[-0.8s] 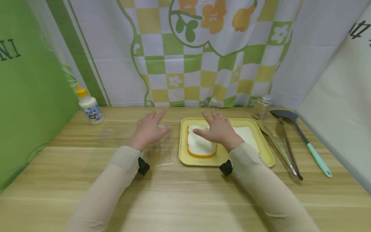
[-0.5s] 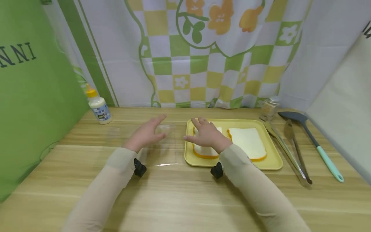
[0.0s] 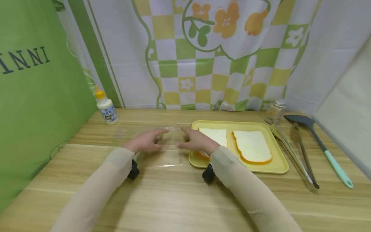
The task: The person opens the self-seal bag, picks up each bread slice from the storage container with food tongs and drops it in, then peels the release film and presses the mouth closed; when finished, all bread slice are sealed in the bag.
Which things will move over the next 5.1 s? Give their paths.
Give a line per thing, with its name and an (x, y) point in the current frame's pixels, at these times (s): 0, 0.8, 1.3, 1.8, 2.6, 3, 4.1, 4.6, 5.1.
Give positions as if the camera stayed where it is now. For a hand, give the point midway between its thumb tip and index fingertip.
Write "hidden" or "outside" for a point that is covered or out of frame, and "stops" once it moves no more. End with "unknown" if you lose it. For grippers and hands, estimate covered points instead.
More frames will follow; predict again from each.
left hand: (169, 138) (171, 144) (166, 146) (166, 147) (156, 133) (151, 133) (160, 142) (157, 140) (156, 138)
right hand: (182, 135) (179, 144) (179, 144) (179, 144) (179, 145) (179, 144) (246, 130) (293, 143) (297, 149)

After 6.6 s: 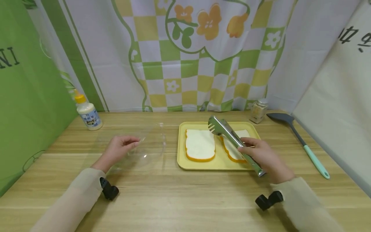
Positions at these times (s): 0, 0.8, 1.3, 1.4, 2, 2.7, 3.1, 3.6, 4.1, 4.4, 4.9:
clear plastic self-seal bag: (132, 149) (132, 149) (132, 149) (133, 149) (132, 150) (133, 149) (135, 148) (136, 147) (136, 148) (139, 152) (143, 156)
metal food tongs: (235, 143) (228, 140) (209, 139) (203, 142) (196, 163) (203, 151) (212, 150) (214, 151) (222, 144) (218, 149) (210, 163)
white bread slice with orange crust: (200, 145) (198, 144) (189, 141) (187, 138) (188, 136) (189, 137) (194, 144) (197, 143) (202, 138) (193, 144) (183, 157)
left hand: (142, 141) (144, 143) (144, 143) (145, 143) (144, 144) (145, 144) (147, 144) (150, 144) (150, 145) (154, 150) (161, 150)
right hand: (241, 142) (234, 139) (215, 139) (210, 144) (198, 158) (208, 152) (220, 153) (225, 154) (231, 149) (225, 152) (215, 162)

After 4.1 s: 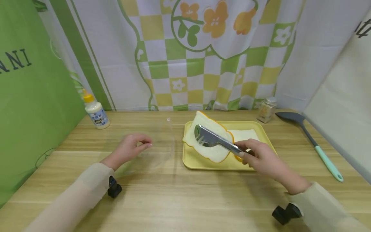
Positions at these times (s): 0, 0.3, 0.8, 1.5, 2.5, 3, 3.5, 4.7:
clear plastic self-seal bag: (142, 147) (144, 151) (149, 155) (152, 159) (173, 157) (178, 156) (178, 160) (172, 157)
metal food tongs: (228, 145) (223, 150) (215, 163) (213, 166) (204, 162) (196, 161) (197, 161) (192, 163)
white bread slice with orange crust: (208, 137) (198, 144) (189, 157) (187, 161) (178, 156) (171, 152) (173, 153) (168, 157)
left hand: (155, 144) (160, 149) (166, 150) (170, 149) (182, 152) (192, 154) (177, 144) (173, 138)
right hand: (238, 149) (231, 152) (221, 163) (218, 166) (205, 161) (199, 161) (200, 161) (196, 162)

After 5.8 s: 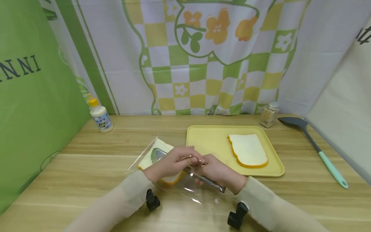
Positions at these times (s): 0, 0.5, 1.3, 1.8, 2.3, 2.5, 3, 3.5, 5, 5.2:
clear plastic self-seal bag: (177, 171) (179, 170) (178, 170) (182, 161) (178, 158) (178, 159) (179, 166) (179, 167) (170, 153) (168, 151)
metal food tongs: (187, 169) (188, 166) (189, 167) (192, 162) (194, 159) (202, 163) (204, 165) (201, 165) (200, 156) (206, 154)
white bread slice with orange crust: (162, 161) (165, 157) (166, 157) (166, 158) (162, 159) (164, 161) (160, 160) (159, 160) (154, 153) (154, 152)
left hand: (201, 160) (197, 154) (197, 160) (185, 147) (171, 137) (176, 140) (188, 149) (190, 153) (178, 148) (174, 144)
right hand: (193, 170) (194, 164) (192, 167) (189, 158) (197, 158) (205, 162) (205, 162) (203, 164) (202, 154) (211, 154)

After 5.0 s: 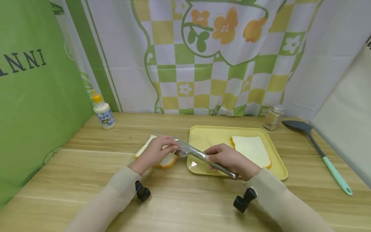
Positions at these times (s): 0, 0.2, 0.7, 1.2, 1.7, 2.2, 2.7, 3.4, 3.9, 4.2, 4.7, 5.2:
clear plastic self-seal bag: (173, 152) (171, 150) (170, 148) (170, 148) (169, 148) (169, 149) (169, 148) (168, 148) stops
metal food tongs: (203, 157) (209, 155) (239, 152) (272, 146) (285, 148) (281, 150) (281, 142) (258, 140) (250, 152) (250, 156) (251, 152) (247, 156)
white bread slice with orange crust: (157, 152) (157, 151) (156, 148) (155, 148) (154, 148) (154, 148) (154, 148) (153, 148) stops
white bread slice with orange crust: (251, 151) (251, 151) (251, 151) (251, 151) (251, 151) (251, 151) (250, 149) (238, 143) (235, 143) (234, 143) (232, 139) (224, 140)
left hand: (181, 148) (177, 144) (169, 136) (165, 137) (164, 137) (164, 138) (164, 138) (163, 138) (164, 138) (164, 138) (172, 139) (177, 139)
right hand: (206, 155) (215, 155) (245, 152) (277, 147) (288, 148) (285, 149) (280, 141) (264, 144) (258, 156) (257, 159) (257, 154) (255, 158)

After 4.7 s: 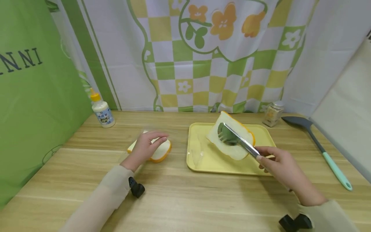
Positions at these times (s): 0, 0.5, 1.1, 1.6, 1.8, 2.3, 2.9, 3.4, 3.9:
metal food tongs: (250, 149) (247, 153) (241, 169) (237, 175) (237, 175) (233, 176) (222, 170) (213, 163) (207, 162)
white bread slice with orange crust: (231, 137) (223, 137) (216, 155) (211, 161) (212, 163) (206, 166) (197, 161) (189, 155) (183, 155)
left hand: (171, 137) (176, 137) (175, 136) (175, 138) (176, 139) (178, 141) stops
right hand: (257, 151) (254, 155) (247, 171) (244, 177) (243, 177) (239, 178) (228, 170) (218, 163) (212, 162)

